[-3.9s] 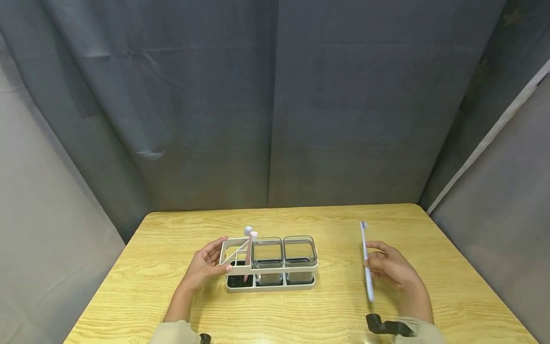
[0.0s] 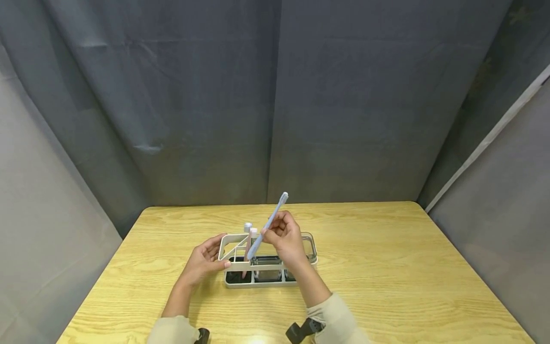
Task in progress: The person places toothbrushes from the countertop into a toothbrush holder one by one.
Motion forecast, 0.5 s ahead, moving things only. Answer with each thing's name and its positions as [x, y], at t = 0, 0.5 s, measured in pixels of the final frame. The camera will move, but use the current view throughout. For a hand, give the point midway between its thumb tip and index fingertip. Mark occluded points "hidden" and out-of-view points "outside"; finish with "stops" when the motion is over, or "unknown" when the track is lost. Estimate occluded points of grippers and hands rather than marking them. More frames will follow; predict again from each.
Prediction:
light blue toothbrush: [267, 226] [256, 231]

